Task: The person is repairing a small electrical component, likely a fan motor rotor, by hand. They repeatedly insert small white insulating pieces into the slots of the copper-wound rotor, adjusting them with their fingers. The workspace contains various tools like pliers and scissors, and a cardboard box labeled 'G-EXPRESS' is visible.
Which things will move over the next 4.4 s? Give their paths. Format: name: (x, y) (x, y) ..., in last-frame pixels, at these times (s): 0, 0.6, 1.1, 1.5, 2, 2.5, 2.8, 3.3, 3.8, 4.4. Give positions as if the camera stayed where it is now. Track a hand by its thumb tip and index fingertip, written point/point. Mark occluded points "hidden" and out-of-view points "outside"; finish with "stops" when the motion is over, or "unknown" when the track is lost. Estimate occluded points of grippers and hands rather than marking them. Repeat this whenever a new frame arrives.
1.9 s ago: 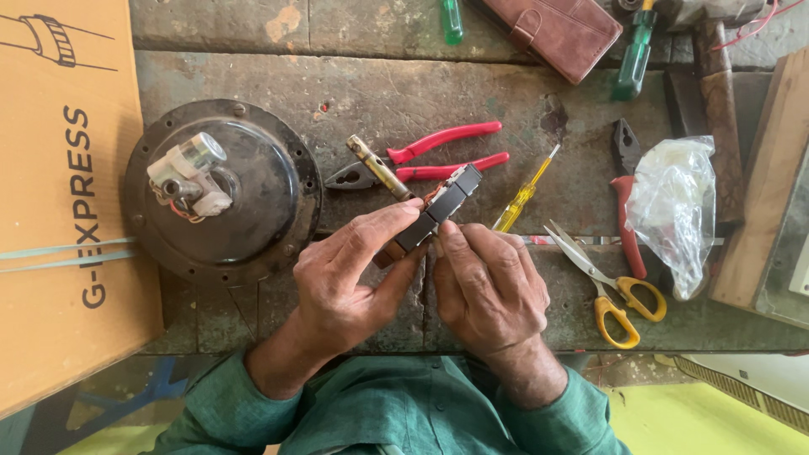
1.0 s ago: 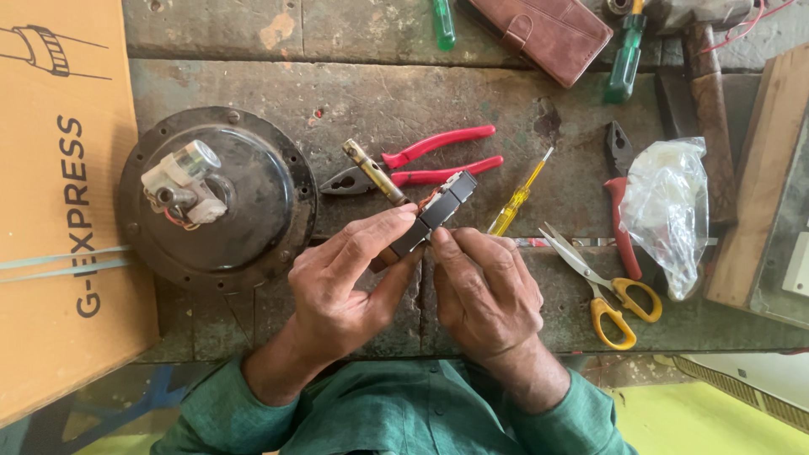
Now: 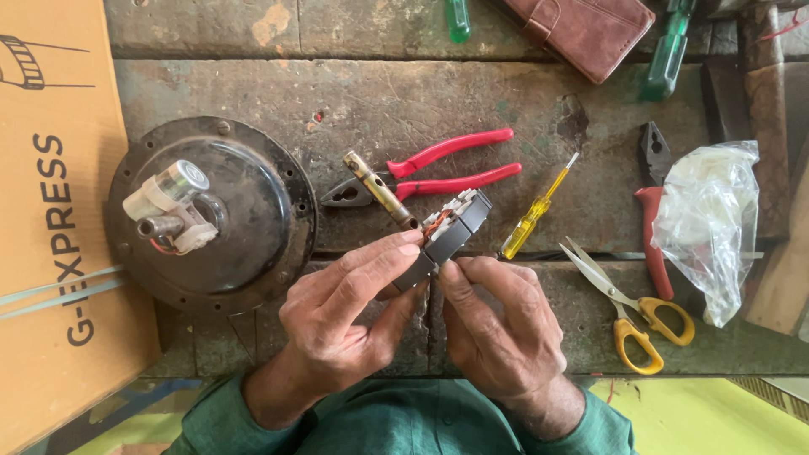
right hand: (451, 285)/(446, 268) (449, 285)/(446, 267) (453, 284)/(446, 267) (454, 285)/(447, 267) (452, 286)/(447, 269) (455, 283)/(448, 269) (456, 281)/(449, 269) (465, 273)/(465, 271) (458, 272)/(458, 266) (461, 273)/(456, 269)

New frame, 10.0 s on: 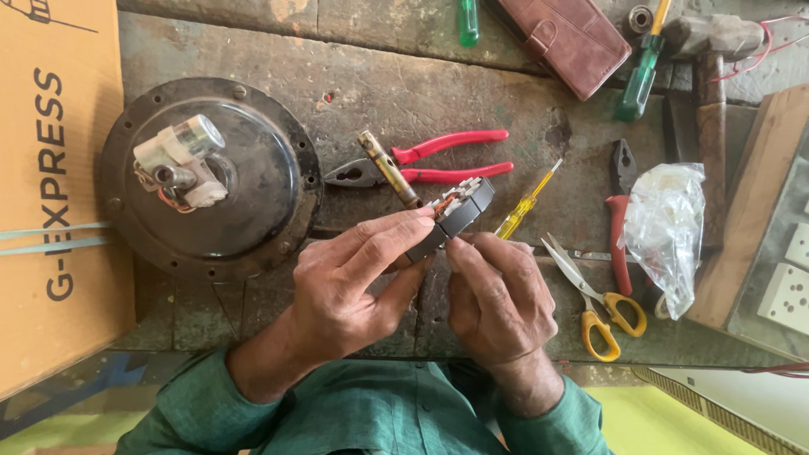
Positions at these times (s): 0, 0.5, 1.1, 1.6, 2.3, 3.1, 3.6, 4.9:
black motor stator with shaft and copper windings: (437, 225) (435, 226) (430, 231) (447, 229) (452, 234) (450, 237) (449, 237) (441, 245)
right hand: (458, 250)/(455, 241) (453, 251)/(452, 238) (454, 250)/(462, 235) (454, 252)/(457, 235) (456, 254)/(459, 241) (452, 256)/(456, 244) (454, 253)/(467, 248) (445, 256)/(470, 250)

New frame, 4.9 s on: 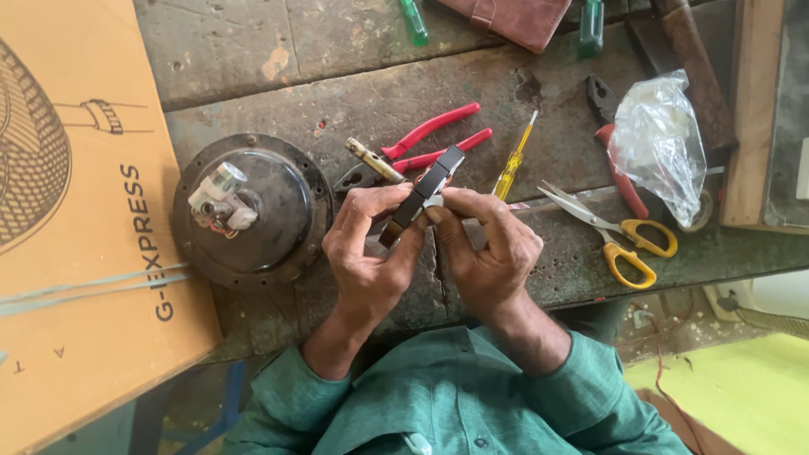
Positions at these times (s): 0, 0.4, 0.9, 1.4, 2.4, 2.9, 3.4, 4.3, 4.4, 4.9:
black motor stator with shaft and copper windings: (421, 196) (423, 194) (421, 191) (422, 175) (393, 162) (393, 158) (450, 132) stops
small white insulating piece: (434, 201) (440, 203) hidden hidden (476, 233) (492, 242) hidden hidden hidden hidden
clear plastic bag of white pieces: (660, 144) (660, 144) (660, 144) (660, 144) (660, 144) (660, 144) (660, 144) (670, 123) (667, 116) (665, 113)
left hand: (424, 217)/(403, 191) (421, 217)/(403, 191) (414, 204)/(411, 174) (415, 180)/(397, 157) (388, 161)/(365, 136) (391, 163)/(352, 116) (538, 202)/(549, 164) (630, 185)/(653, 158) (653, 195)/(678, 175) (637, 170)/(644, 122)
right hand: (434, 207)/(448, 194) (443, 211)/(458, 198) (482, 236)/(488, 226) (487, 251)/(486, 221) (481, 245)/(502, 195) (508, 250)/(525, 182) (525, 263)/(520, 239) (714, 163)/(716, 158) (724, 153)/(726, 149) (726, 166)/(721, 161)

